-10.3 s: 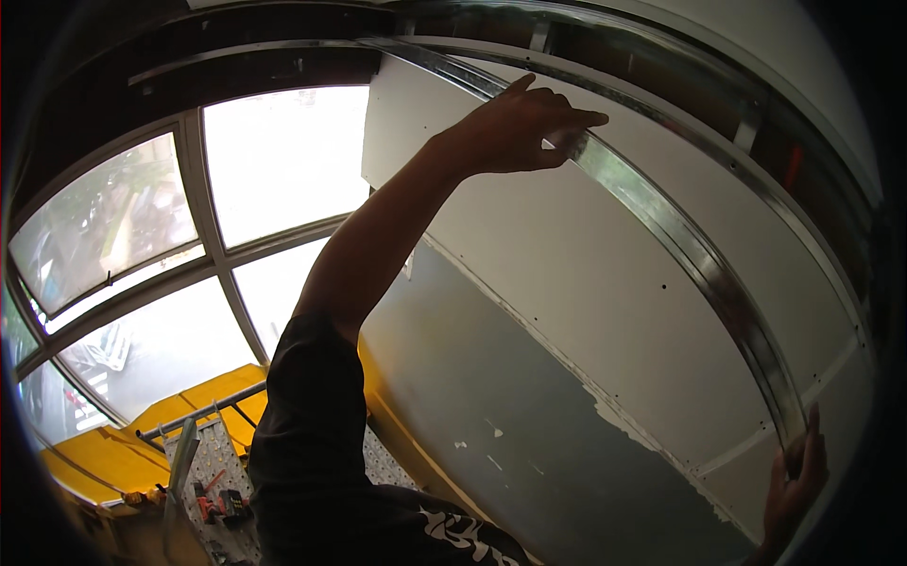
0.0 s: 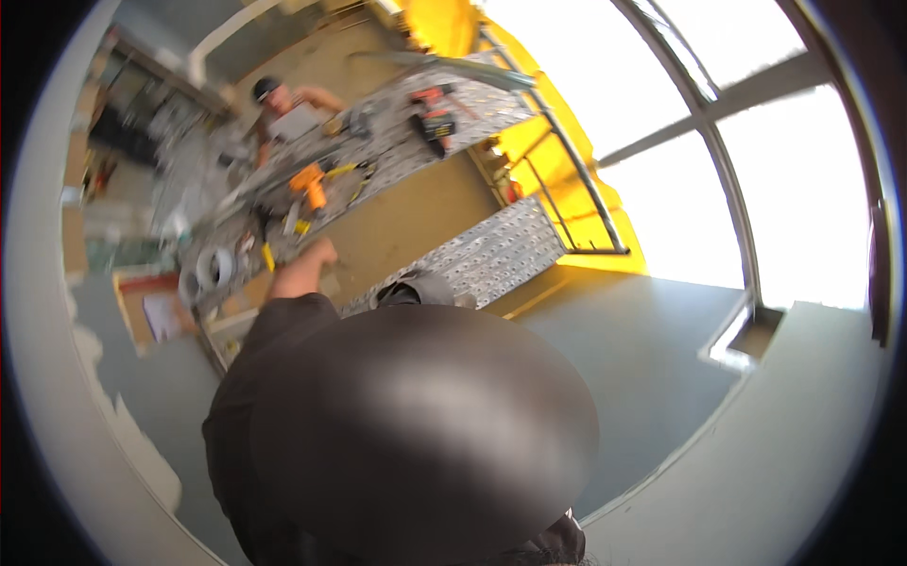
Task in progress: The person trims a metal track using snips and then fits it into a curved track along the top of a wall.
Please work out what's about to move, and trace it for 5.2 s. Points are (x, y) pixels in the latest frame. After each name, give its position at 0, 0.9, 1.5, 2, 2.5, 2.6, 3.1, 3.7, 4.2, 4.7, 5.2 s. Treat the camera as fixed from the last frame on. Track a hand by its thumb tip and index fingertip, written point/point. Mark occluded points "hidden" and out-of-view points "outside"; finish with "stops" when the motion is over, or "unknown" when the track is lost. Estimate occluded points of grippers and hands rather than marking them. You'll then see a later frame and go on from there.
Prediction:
bunch of small metal clips: hidden (361, 130) (356, 128) (379, 141) (310, 206) (301, 220) (294, 250) (330, 240) (338, 222) (354, 214) (381, 184)
single notched metal clip: hidden hidden hidden hidden hidden hidden hidden hidden (334, 252) (332, 252) (349, 199)
left hand: (334, 261)/(329, 255) (334, 364)/(335, 365) (455, 415)/(459, 417) (452, 414)/(453, 416) (321, 215)/(323, 213) (308, 218)/(314, 210) (301, 253)/(315, 236) (328, 234)/(352, 219) (332, 250)/(341, 226) (361, 259)/(349, 246) (361, 193)/(358, 193)
right hand: (532, 369)/(550, 355) (485, 212)/(491, 209) (370, 131)/(380, 135) (392, 151)/(399, 156) (339, 226)/(334, 209) (340, 232)/(321, 209) (317, 271)/(294, 245) (357, 253)/(339, 220) (377, 248)/(364, 207) (359, 234)/(358, 211) (404, 179)/(395, 181)

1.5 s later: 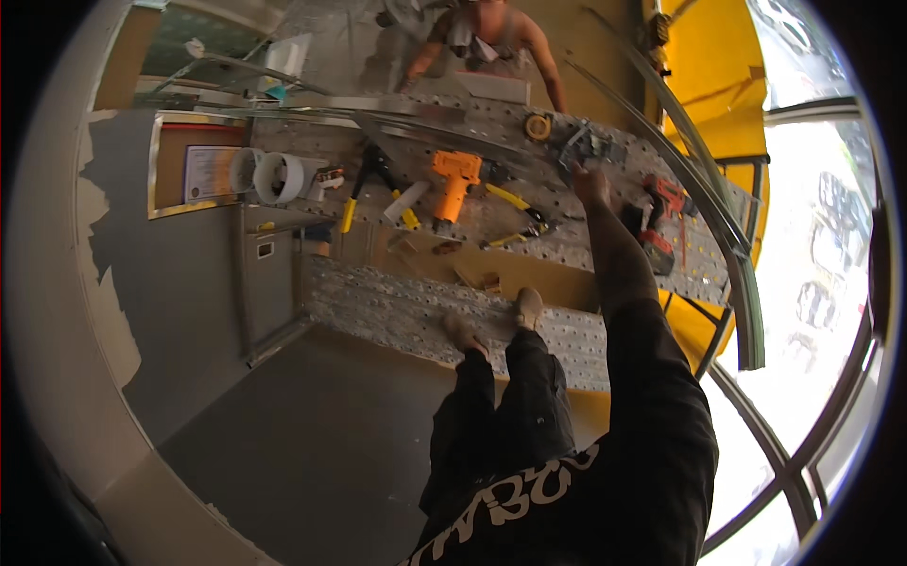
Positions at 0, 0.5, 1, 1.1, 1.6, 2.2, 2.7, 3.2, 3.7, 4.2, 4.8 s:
bunch of small metal clips: (572, 163) (587, 236) (420, 488) (393, 510) (363, 548) (413, 565) outside outside outside outside (439, 551)
single notched metal clip: hidden hidden hidden hidden hidden hidden (413, 491) (410, 501) (483, 445) (340, 339) (359, 330)
left hand: (415, 490)/(416, 488) (413, 485)/(412, 482) (434, 397)/(443, 359) (412, 401)/(432, 363) (373, 445)/(407, 417) (421, 470)/(466, 443) (411, 502)/(444, 474) (436, 513)/(434, 508) (502, 455)/(499, 447) (354, 335)/(354, 336) (382, 335)/(381, 331)
right hand: (580, 165)/(586, 176) (586, 234)/(587, 244) (445, 430)/(456, 411) (440, 450)/(439, 417) (380, 487)/(368, 454) (437, 500)/(448, 464) (458, 535)/(484, 510) (451, 537)/(477, 486) (551, 518)/(549, 472) (517, 497)/(529, 467) (450, 449)/(481, 397)

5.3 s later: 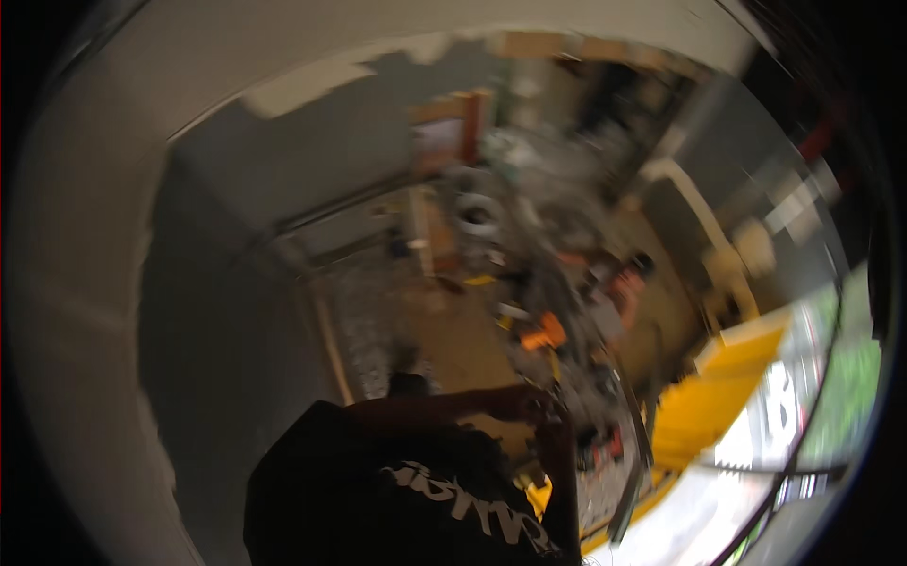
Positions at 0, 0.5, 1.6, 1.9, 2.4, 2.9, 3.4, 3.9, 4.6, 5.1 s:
bunch of small metal clips: (547, 415) (495, 423) (242, 307) (224, 355) (279, 502) outside outside outside hidden hidden
single notched metal clip: (477, 369) (470, 410) (214, 326) (215, 391) (312, 509) outside outside outside outside hidden
left hand: (540, 421)/(543, 416) (483, 401)/(492, 399) (218, 313)/(224, 316) (209, 379)/(216, 379) (312, 532)/(300, 525) outside outside outside unknown
right hand: (539, 427)/(551, 406) (491, 409)/(492, 389) (229, 309)/(235, 304) (211, 369)/(212, 366) (290, 506)/(278, 504) outside outside outside unknown

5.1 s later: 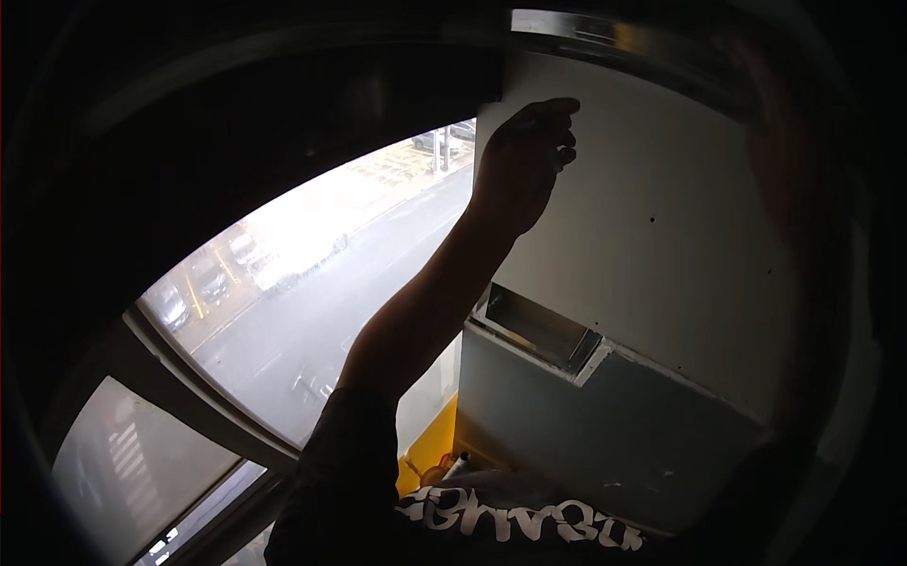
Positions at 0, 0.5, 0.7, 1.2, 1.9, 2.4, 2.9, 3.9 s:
long silver metal track: (694, 68) (734, 80) (736, 77) (698, 58) (707, 67) (683, 74) (713, 76) (720, 70)
bunch of small metal clips: hidden hidden hidden hidden hidden (729, 252) (766, 284) (771, 313)
left hand: (561, 122)/(570, 112) (579, 67)/(568, 43) (602, 55)/(588, 31) (556, 17)/(568, 18) (575, 63)/(557, 25) (558, 18)/(568, 28) (581, 39)/(572, 32) (546, 21)/(557, 24)
right hand: (744, 57)/(724, 22) (707, 42)/(715, 35) (717, 39)/(726, 34) (710, 32)/(711, 28) (731, 36)/(735, 42) (761, 259)/(760, 247) (773, 292)/(765, 281) (775, 318)/(776, 296)

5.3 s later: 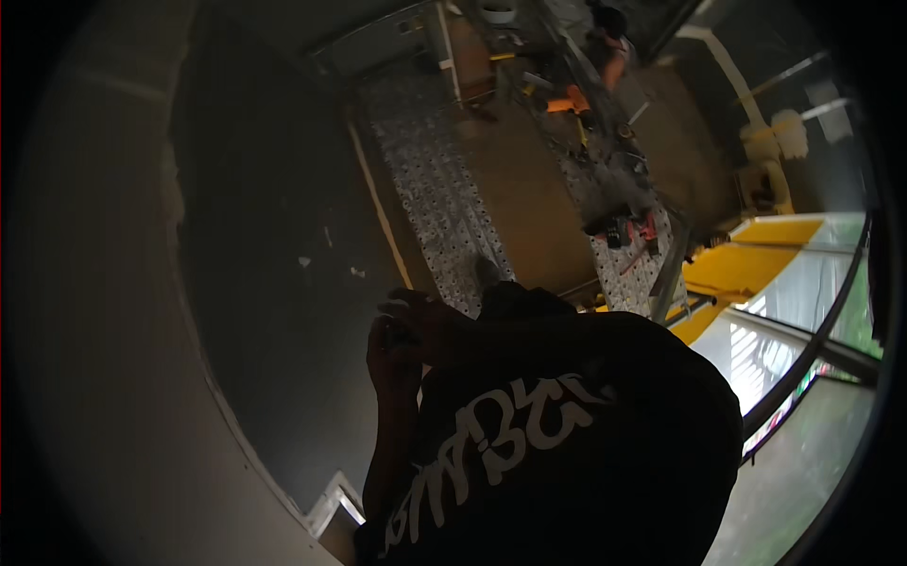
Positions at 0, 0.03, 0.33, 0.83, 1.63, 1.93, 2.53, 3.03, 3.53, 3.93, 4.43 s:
bunch of small metal clips: (401, 325) (406, 317) (454, 237) (556, 194) (587, 134) (595, 133) (595, 133) hidden hidden hidden hidden
yellow and black tape measure: (624, 132) (624, 132) (624, 132) (624, 132) (624, 132) (624, 132) (637, 140) (452, 142) (355, 320) (348, 441) (254, 563)
left hand: (402, 337)/(399, 317) (408, 322)/(399, 302) (468, 253)/(440, 221) (435, 237)/(427, 226) (404, 237)/(393, 239) (403, 229)/(391, 232) (396, 230)/(382, 234) (425, 146)/(442, 157) (376, 312)/(347, 308) (398, 451)/(382, 456) (512, 561)/outside
right hand: (395, 349)/(383, 310) (395, 331)/(390, 293) (453, 219)/(431, 226) (564, 178)/(553, 189) (575, 138)/(574, 137) (564, 126)/(567, 125) (626, 143)/(643, 147) (460, 170)/(457, 144) (371, 316)/(353, 305) (355, 440)/(344, 427) (246, 542)/(249, 543)

